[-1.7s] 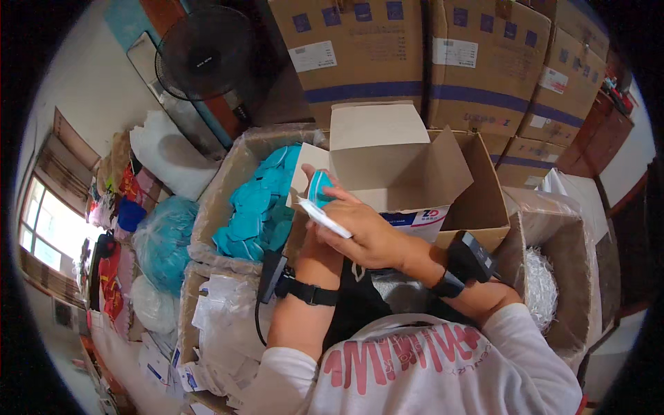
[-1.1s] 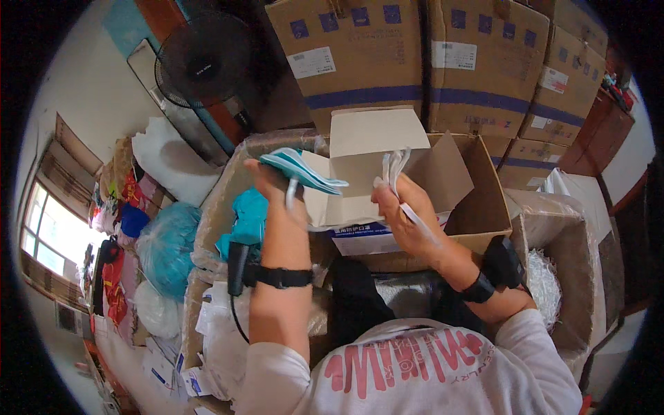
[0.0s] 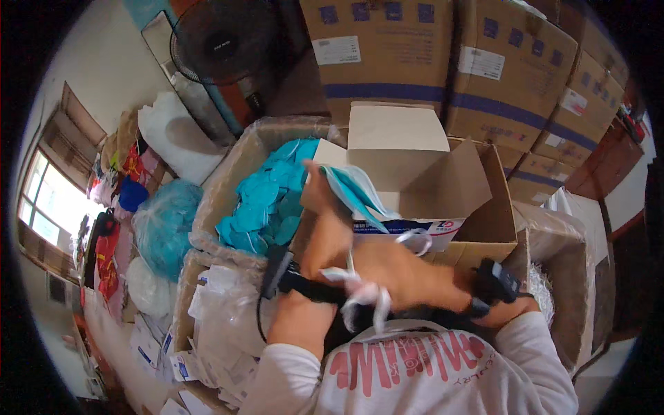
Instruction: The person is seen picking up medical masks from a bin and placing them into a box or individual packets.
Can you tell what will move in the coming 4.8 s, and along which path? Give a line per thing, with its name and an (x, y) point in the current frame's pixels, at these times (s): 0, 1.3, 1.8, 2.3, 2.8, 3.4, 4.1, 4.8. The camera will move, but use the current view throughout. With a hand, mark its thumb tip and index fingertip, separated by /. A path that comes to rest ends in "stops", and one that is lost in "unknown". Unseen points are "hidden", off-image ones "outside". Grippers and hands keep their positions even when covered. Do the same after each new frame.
white and blue empty mask box: (399, 187) (380, 196) (139, 304) hidden hidden hidden hidden hidden
left hand: (303, 162)/(331, 155) (340, 211)/(341, 207) (142, 357)/(149, 341) (284, 234)/(294, 229) (365, 216)/(352, 212) (359, 211)/(353, 209) (380, 231)/(370, 202) (385, 235)/(381, 207)
right hand: (354, 303)/(353, 286) (450, 225)/(450, 202) (444, 260)/(440, 230) (461, 255)/(461, 244) (434, 229)/(442, 221) (434, 223)/(437, 224) (436, 220)/(442, 209) (420, 239)/(416, 218)

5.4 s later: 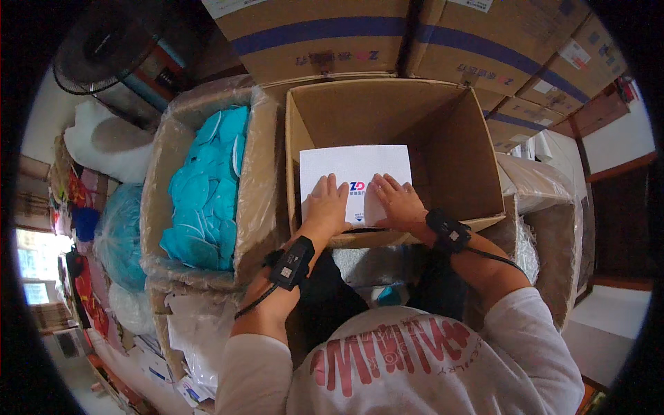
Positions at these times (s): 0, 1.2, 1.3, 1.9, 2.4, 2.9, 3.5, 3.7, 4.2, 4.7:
left hand: (346, 224)/(344, 183) (345, 205)/(345, 178) (347, 210)/(345, 178) (350, 216)/(346, 178) (348, 213)/(345, 179) (354, 217)/(345, 177) (342, 224)/(345, 202) (326, 226)/(328, 205) (328, 228)/(317, 194) (326, 224)/(315, 197)
right hand: (381, 222)/(376, 187) (373, 218)/(373, 183) (373, 218)/(374, 182) (372, 216)/(374, 189) (363, 223)/(362, 218) (366, 227)/(368, 225) (403, 195)/(404, 193) (410, 197)/(409, 197) (407, 192)/(402, 195) (398, 205)/(394, 199)

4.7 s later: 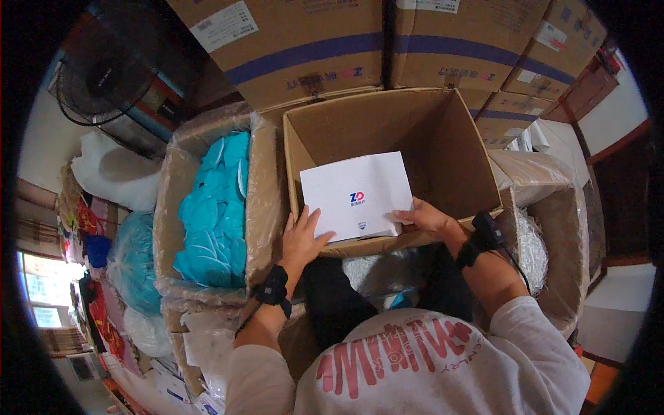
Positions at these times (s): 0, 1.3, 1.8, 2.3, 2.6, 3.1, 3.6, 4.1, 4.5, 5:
white plastic mask packet: hidden (384, 194) (384, 194) (384, 194) (384, 194) (384, 194) (384, 194) (384, 194) (388, 189) (412, 170)
left hand: (329, 236)/(317, 212) (319, 150)/(297, 154) (330, 157)/(323, 158) (351, 169)/(341, 173) (342, 156)/(338, 152) (334, 217)/(317, 193) (287, 220)/(279, 202) (299, 203)/(294, 185) (311, 213)/(296, 195) (344, 213)/(334, 194)
right hand: (394, 211)/(390, 206) (414, 194)/(410, 182) (408, 180)/(413, 161) (381, 164)/(385, 161) (384, 160)/(385, 155) (393, 204)/(396, 199) (383, 191)/(400, 193) (400, 190)/(412, 188) (402, 192)/(408, 189) (431, 169)/(432, 168)

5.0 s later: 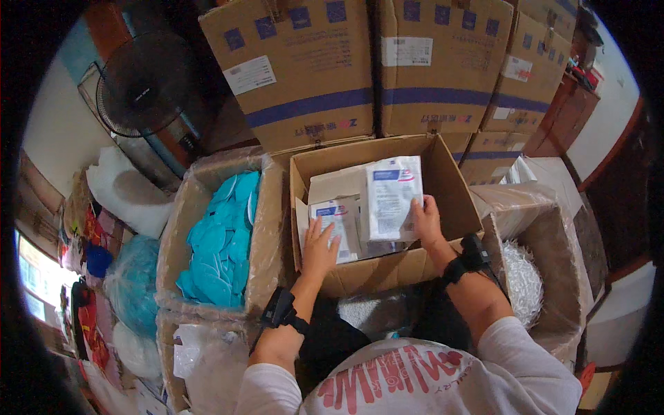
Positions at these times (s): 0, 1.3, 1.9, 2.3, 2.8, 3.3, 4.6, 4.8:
white plastic mask packet: (394, 198) (372, 327) (368, 368) (326, 338) (355, 334) (346, 334) (260, 347) (202, 358)
teal folded mask: hidden hidden hidden (324, 299) (368, 300) (358, 306) (516, 143) (513, 158)
left hand: (338, 239)/(330, 224) (355, 309)/(342, 286) (380, 318)/(376, 322) (298, 274)/(301, 270) (331, 282)/(330, 281) (327, 285)/(326, 282) (229, 336)/(230, 330) (172, 361)/(169, 357)
right hand: (413, 201)/(414, 200) (398, 306)/(398, 298) (397, 327)/(401, 319) (382, 375)/(386, 364) (374, 317)/(382, 289) (363, 310)/(369, 300) (498, 172)/(491, 167) (507, 180)/(500, 174)

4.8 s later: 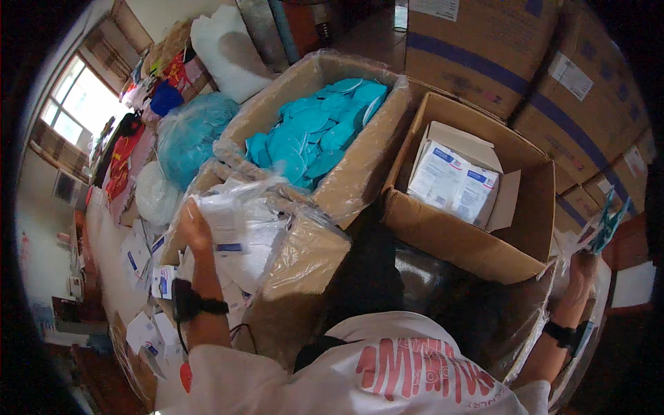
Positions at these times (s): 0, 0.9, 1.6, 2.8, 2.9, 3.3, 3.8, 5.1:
white plastic mask packet: (237, 218) (246, 236) (347, 271) stops
teal folded mask: (608, 223) (550, 226) (521, 258) (438, 235) (454, 261) (496, 250) (485, 250) (485, 264)
teal folded mask: hidden (539, 216) (528, 230) (533, 255) (534, 247) (514, 230) (503, 230) (492, 259)
left hand: (201, 207)/(200, 202) (261, 234)/(265, 237) (508, 257)/(507, 243) (423, 237)/(417, 228) (438, 250)/(435, 240) (477, 238)/(475, 227) (467, 228)/(473, 210) (505, 249)/(508, 232)
right hand: (594, 236)/(592, 227) (560, 237)/(550, 229) (552, 261)/(549, 256) (549, 244)/(547, 249) (553, 238)/(548, 243) (543, 236)/(520, 236) (516, 262)/(524, 237) (496, 256)/(496, 242)

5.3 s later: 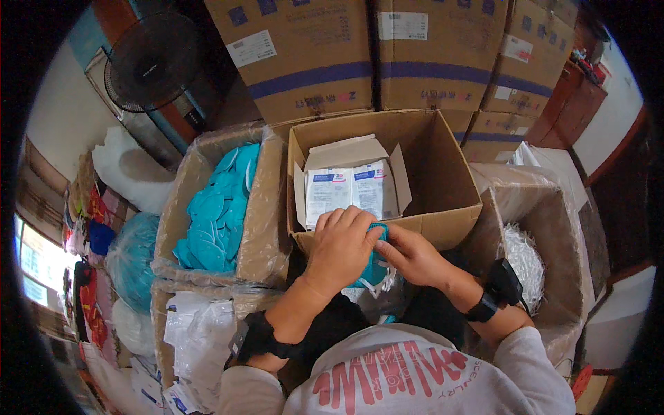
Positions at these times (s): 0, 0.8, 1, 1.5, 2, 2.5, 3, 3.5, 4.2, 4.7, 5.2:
teal folded mask: (372, 259) (277, 248) (279, 260) (356, 317) (336, 313) (337, 297) (357, 297) (351, 300) (306, 330) (315, 256) (294, 235)
teal folded mask: (377, 254) (281, 244) (284, 256) (361, 314) (341, 313) (342, 297) (362, 295) hidden hidden (322, 248) (300, 227)
left hand: (377, 230)/(370, 221) (271, 192)/(277, 206) (289, 216)/(287, 216) (354, 290)/(367, 276) (354, 297)/(347, 288) (345, 275)/(341, 267) (357, 267)/(361, 254) (355, 283)/(356, 274) (307, 321)/(304, 318) (285, 189)/(300, 199) (263, 174)/(276, 180)
right hand: (377, 247)/(374, 240) (405, 253)/(403, 267) (403, 241)/(397, 252) (369, 284)/(368, 282) (369, 279)/(369, 294) (372, 266)/(365, 268) (368, 262)/(369, 254) (354, 288)/(365, 288) (460, 297)/(458, 305) (373, 227)/(358, 241) (382, 244)/(363, 270)

